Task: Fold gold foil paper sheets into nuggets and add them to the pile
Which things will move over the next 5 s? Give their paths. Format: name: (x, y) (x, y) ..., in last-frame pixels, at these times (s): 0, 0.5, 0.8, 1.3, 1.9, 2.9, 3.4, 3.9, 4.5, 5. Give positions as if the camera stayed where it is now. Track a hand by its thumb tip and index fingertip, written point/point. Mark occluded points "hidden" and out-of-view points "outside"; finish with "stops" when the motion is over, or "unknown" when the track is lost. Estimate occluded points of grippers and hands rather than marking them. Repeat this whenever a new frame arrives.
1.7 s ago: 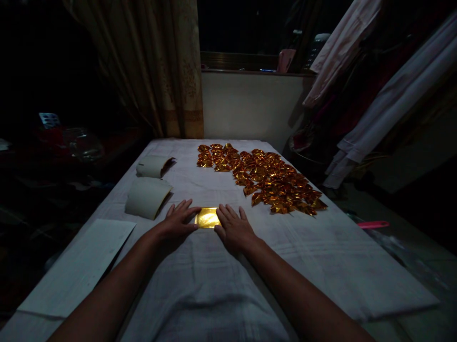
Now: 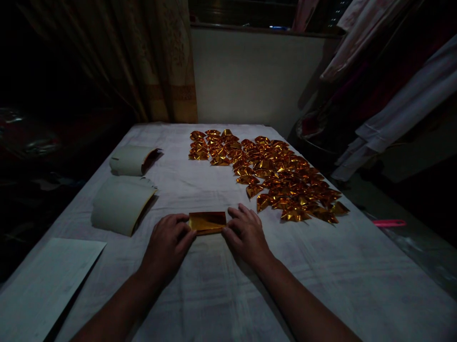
left hand: (194, 231)/(189, 237) (193, 226)/(189, 235) (194, 226)/(189, 236) (193, 226)/(191, 228) (203, 244)/(215, 230) (186, 244)/(196, 227) (189, 247)/(196, 228) (194, 236)/(196, 234) (192, 232)/(190, 217) (191, 231)/(190, 231)
right hand: (225, 229)/(224, 231) (225, 225)/(227, 230) (225, 225)/(227, 230) (226, 226)/(222, 222) (225, 226)/(220, 227) (201, 248)/(202, 225) (214, 247)/(216, 224) (225, 237)/(224, 219) (225, 227)/(222, 217) (228, 227)/(221, 216)

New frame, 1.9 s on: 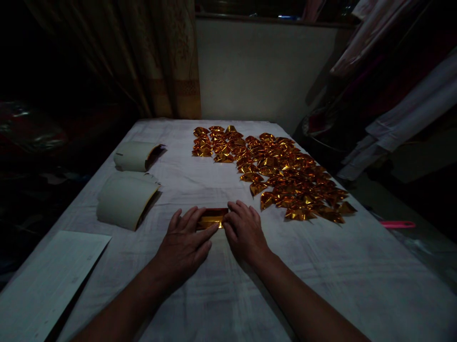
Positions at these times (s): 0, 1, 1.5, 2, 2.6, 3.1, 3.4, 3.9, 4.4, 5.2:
gold foil paper sheet: (212, 219) (208, 217) (211, 218) (210, 221) (210, 221) (211, 223) (207, 224) (205, 249) (215, 215) (211, 220)
left hand: (205, 240)/(218, 226) (189, 240)/(199, 223) (192, 243)/(199, 225) (196, 232)/(199, 230) (195, 228)/(193, 213) (194, 227)/(193, 228) (190, 222)/(188, 222) (217, 227)/(215, 223) (219, 219)/(223, 208) (201, 234)/(199, 235)
right hand: (227, 223)/(223, 224) (204, 245)/(205, 221) (217, 243)/(219, 221) (227, 234)/(227, 216) (228, 224)/(225, 214) (231, 225)/(224, 213) (223, 236)/(214, 220) (228, 224)/(216, 214) (226, 223)/(221, 223) (226, 226)/(229, 230)

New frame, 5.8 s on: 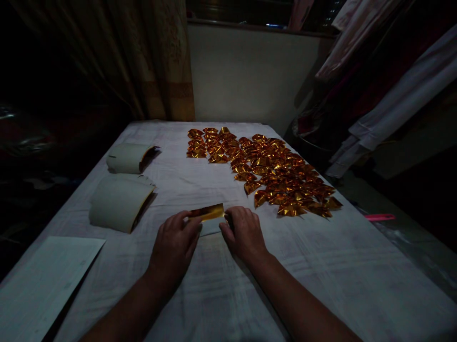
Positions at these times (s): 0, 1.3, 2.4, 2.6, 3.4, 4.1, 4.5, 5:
gold foil paper sheet: (208, 219) (207, 217) (209, 218) (209, 219) (209, 229) (214, 225) (213, 222) (210, 221)
left hand: (198, 231)/(201, 222) (199, 262)/(203, 236) (195, 232)/(192, 228) (194, 232)/(194, 219) (196, 222)/(192, 212) (214, 250)/(213, 227) (209, 242)/(213, 229) (200, 233)/(201, 236)
right hand: (224, 223)/(226, 219) (222, 247)/(222, 222) (223, 230)/(222, 211) (222, 232)/(222, 216) (226, 222)/(223, 222) (228, 238)/(223, 213) (226, 239)/(219, 227) (225, 227)/(221, 228)

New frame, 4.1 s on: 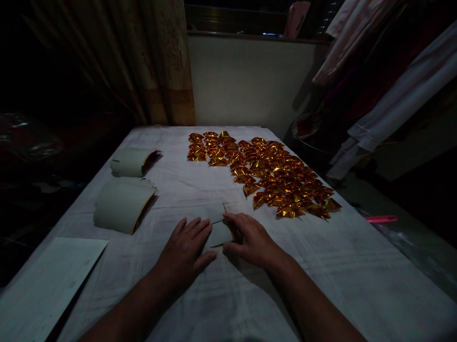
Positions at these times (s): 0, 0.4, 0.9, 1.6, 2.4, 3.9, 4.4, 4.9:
gold foil paper sheet: (213, 227) (212, 224) (209, 222) stops
left hand: (213, 252)/(213, 228) (208, 243)/(212, 230) (199, 234)/(200, 237) (218, 256)/(221, 233) (218, 257)/(221, 230) (200, 264)/(204, 236) (192, 260)/(195, 236) (191, 257)/(196, 238)
right hand: (227, 240)/(222, 215) (224, 240)/(218, 228) (224, 229)/(220, 230) (222, 221)/(220, 223) (222, 220)/(222, 222) (227, 222)/(223, 220) (217, 231)/(210, 218) (216, 249)/(217, 224)

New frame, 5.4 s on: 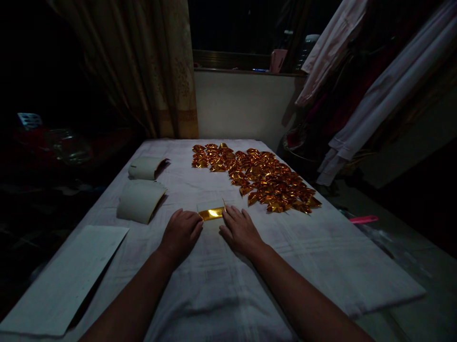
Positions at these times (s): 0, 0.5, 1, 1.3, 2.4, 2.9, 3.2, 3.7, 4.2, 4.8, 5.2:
left hand: (202, 223)/(203, 224) (200, 224)/(205, 217) (204, 221)/(206, 221) (207, 225)/(208, 224) (203, 217)/(202, 221) (203, 216)/(201, 221) (204, 217)/(200, 220) (203, 217)/(200, 218) (203, 218)/(208, 218) (199, 222)/(208, 219) (206, 220)/(212, 216)
right hand: (222, 228)/(221, 213) (226, 231)/(224, 216) (215, 224)/(213, 219) (212, 224)/(208, 217) (212, 218)/(212, 221) (212, 216)/(212, 218) (212, 218)/(212, 218) (209, 217)/(211, 218) (215, 217)/(217, 218) stops

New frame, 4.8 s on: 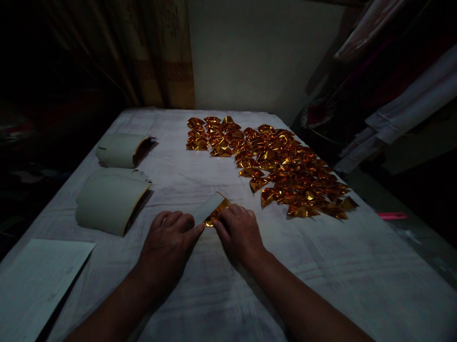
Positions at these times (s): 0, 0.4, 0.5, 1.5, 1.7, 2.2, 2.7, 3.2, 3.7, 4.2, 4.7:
left hand: (195, 233)/(207, 229) (204, 233)/(213, 224) (208, 234)/(216, 224) (203, 229)/(201, 225) (203, 227)/(201, 226) (196, 226)/(204, 223) (199, 241)/(209, 228) (201, 243)/(211, 227) (201, 242)/(213, 228) (206, 243)/(213, 229) (206, 245)/(212, 231)
right hand: (216, 221)/(219, 223) (216, 221)/(218, 223) (218, 219)/(219, 221) (230, 228)/(215, 214) (227, 227)/(213, 214) (212, 230)/(208, 230) (218, 227)/(218, 227) (218, 221)/(224, 226) (217, 221)/(224, 224) (218, 220)/(222, 222) (221, 220)/(223, 222)

